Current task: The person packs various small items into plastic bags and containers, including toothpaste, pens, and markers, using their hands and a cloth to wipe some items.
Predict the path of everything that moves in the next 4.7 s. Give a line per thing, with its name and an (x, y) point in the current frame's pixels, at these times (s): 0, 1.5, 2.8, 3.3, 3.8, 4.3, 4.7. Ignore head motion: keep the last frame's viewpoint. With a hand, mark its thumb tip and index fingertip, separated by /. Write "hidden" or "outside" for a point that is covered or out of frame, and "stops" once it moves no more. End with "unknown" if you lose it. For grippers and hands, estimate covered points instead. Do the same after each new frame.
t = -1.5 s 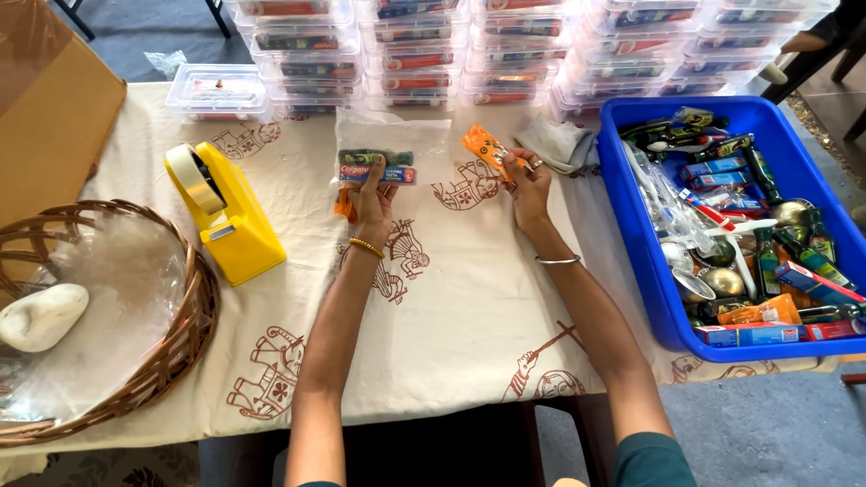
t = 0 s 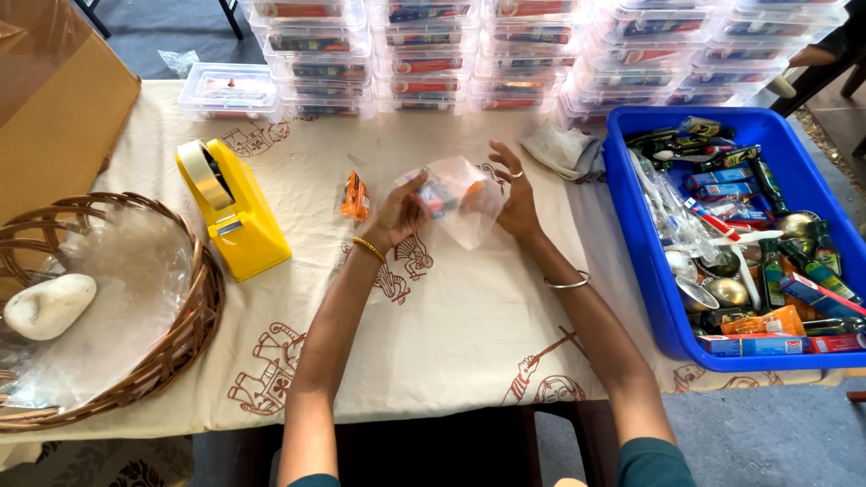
clear plastic bag with toothpaste and small bottle: (453, 198) (461, 173) (462, 189) (464, 190) (466, 189) (469, 188) (464, 183)
left hand: (419, 172)/(426, 182) (431, 164)/(432, 155) (429, 169)/(435, 167) (438, 160)/(431, 145) (448, 174)/(432, 151) (451, 182)/(438, 150) (441, 182)/(439, 156)
right hand: (468, 201)/(494, 145) (493, 160)/(496, 161) (492, 178)/(490, 176) (508, 186)/(513, 195) (490, 168)/(501, 139) (486, 186)/(491, 162) (494, 173)/(501, 160)

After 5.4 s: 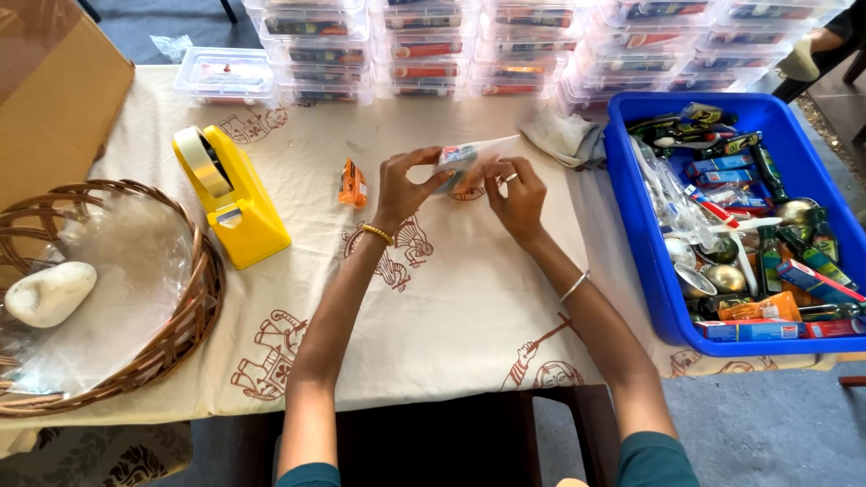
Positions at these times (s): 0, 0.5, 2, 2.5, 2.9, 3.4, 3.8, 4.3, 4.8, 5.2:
clear plastic bag with toothpaste and small bottle: (471, 166) (466, 168) (476, 192) (468, 186) (482, 201) (483, 203) (489, 209) (492, 215) stops
orange sachet: (476, 176) (466, 157) (478, 183) (469, 178) (481, 192) (481, 193) (488, 200) stops
left hand: (449, 176)/(443, 150) (477, 201)/(490, 193) (441, 179)/(438, 186) (336, 110)/(327, 97) unknown
right hand: (489, 171)/(492, 169) (490, 178)/(491, 156) (517, 172)/(501, 178) (507, 170)/(489, 169) (521, 183)/(506, 186) (519, 180)/(501, 184) (527, 188)/(510, 192) (529, 191)/(511, 196) stops

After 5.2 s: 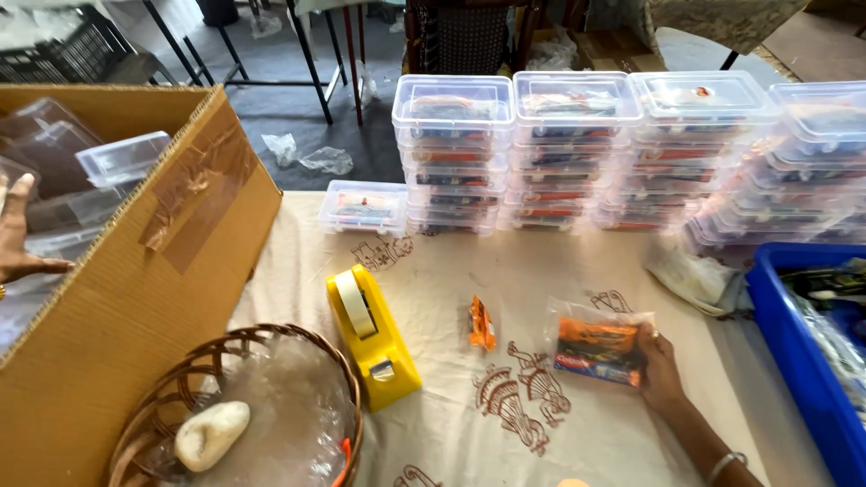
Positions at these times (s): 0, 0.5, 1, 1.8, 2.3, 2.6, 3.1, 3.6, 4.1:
clear plastic bag with toothpaste and small bottle: (599, 346) (587, 349) (602, 333) (640, 305) (642, 305) (643, 306) (645, 303) (645, 309) (688, 313)
orange sachet: (597, 334) (585, 337) (599, 321) (645, 298) (644, 298) (646, 298) (646, 295) (648, 302) (693, 305)
clear plastic container with hinged lid: hidden (80, 230) (456, 206) (547, 313) (549, 308) (566, 336) (557, 344) (547, 322) (564, 317)
left hand: (102, 269)/(69, 206) (92, 242)/(103, 204) (429, 279)/(476, 257) (554, 379)/(559, 335) (503, 319)/(513, 278) (520, 346)/(535, 305) (529, 311)/(516, 296) (512, 287)/(503, 283) (515, 313)/(519, 276)
right hand: (648, 328)/(622, 331) (631, 331)/(611, 337) (648, 313)/(624, 315) (688, 306)/(664, 300) (687, 307)/(664, 307) (688, 306)/(667, 306) (691, 305)/(668, 301) (693, 310)/(670, 305) (742, 323)/(716, 315)

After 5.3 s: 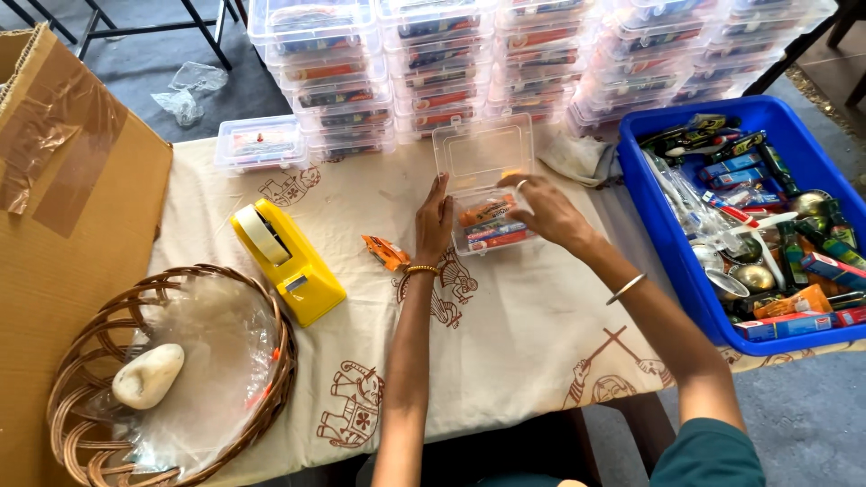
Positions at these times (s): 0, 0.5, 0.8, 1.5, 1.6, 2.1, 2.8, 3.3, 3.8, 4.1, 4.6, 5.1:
clear plastic bag with toothpaste and small bottle: (492, 223) (499, 224) (501, 228) (497, 221) (498, 220) (494, 201) (491, 200) (495, 186) stops
orange sachet: (487, 211) (489, 212) (492, 215) (496, 207) (496, 207) (487, 190) hidden hidden hidden hidden hidden hidden
clear plastic container with hinged lid: (491, 207) (496, 210) (496, 210) (491, 205) (492, 202) (492, 197) (491, 197) (495, 183) stops
left hand: (449, 195)/(444, 170) (460, 197)/(460, 187) (491, 231)/(483, 209) (480, 245)/(475, 205) (482, 244)/(477, 205) (476, 228)/(467, 209) (465, 222)/(466, 192) (468, 230)/(474, 176) (475, 198)/(467, 165) (475, 185)/(468, 158) stops
right hand: (513, 209)/(518, 180) (519, 230)/(493, 202) (519, 235)/(487, 199) (521, 162)/(548, 130) (522, 163)/(545, 130) (537, 168)/(537, 148) (535, 233)/(524, 195) (524, 195)/(527, 172) (522, 187)/(523, 155) (521, 178)/(522, 151) stops

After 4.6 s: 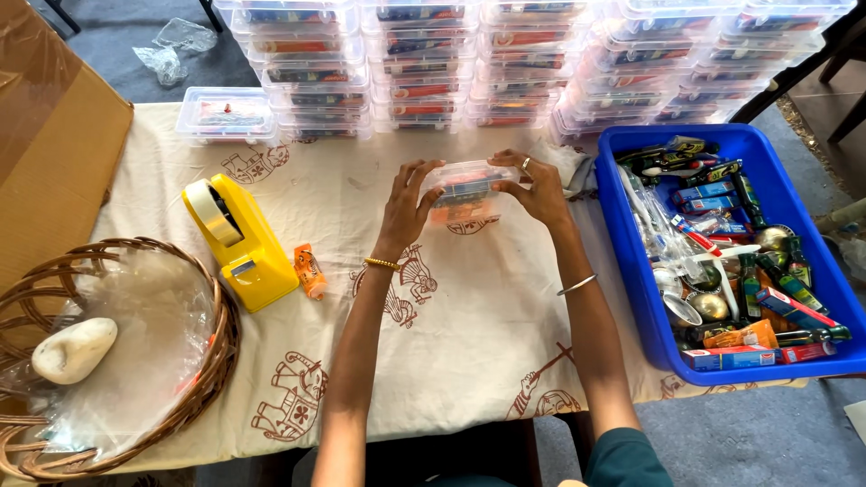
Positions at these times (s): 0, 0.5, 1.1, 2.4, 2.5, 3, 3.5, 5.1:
clear plastic container with hinged lid: (467, 191) (463, 191) (463, 192) (435, 186) (361, 153) (144, 102) (219, 101) (219, 90)
left hand: (442, 189)/(439, 162) (442, 188)/(440, 164) (441, 188)/(438, 163) (420, 218)/(408, 177) (350, 190)/(325, 152) (155, 104)/(149, 84) (228, 106)/(226, 106) outside
right hand: (492, 185)/(492, 158) (491, 184)/(491, 159) (491, 183)/(490, 159) (485, 225)/(493, 183) (481, 214)/(491, 173) (439, 231)/(439, 215) (439, 229)/(440, 215) (450, 229)/(448, 213)

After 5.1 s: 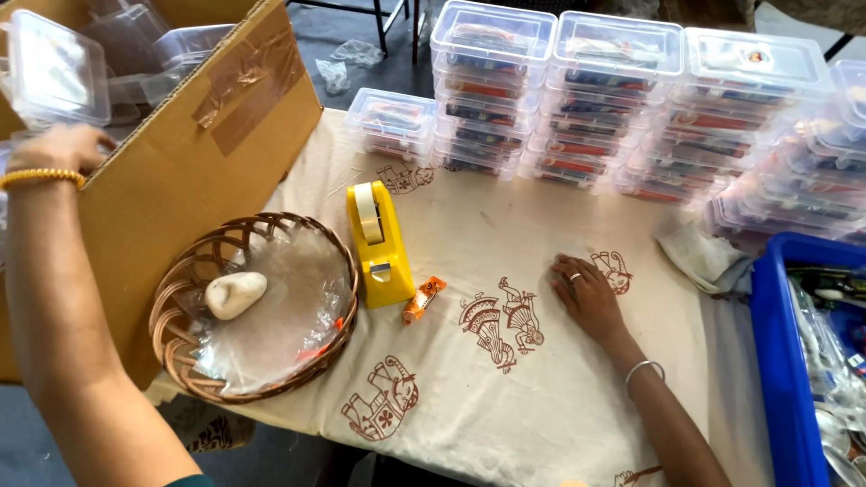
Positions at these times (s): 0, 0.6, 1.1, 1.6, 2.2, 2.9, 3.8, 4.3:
clear plastic container with hinged lid: hidden hidden (173, 35) (353, 128) (584, 245) (604, 255) (610, 267) (578, 269)
left hand: (85, 158)/(57, 121) (166, 59)/(150, 14) (181, 66)/(154, 32) unknown
right hand: (554, 284)/(557, 269) (547, 283)/(548, 266) (543, 283)/(545, 268) (557, 279)/(560, 268) (675, 272)/(651, 252) (586, 306)/(603, 299) (614, 306)/(651, 271) (601, 306)/(618, 302)

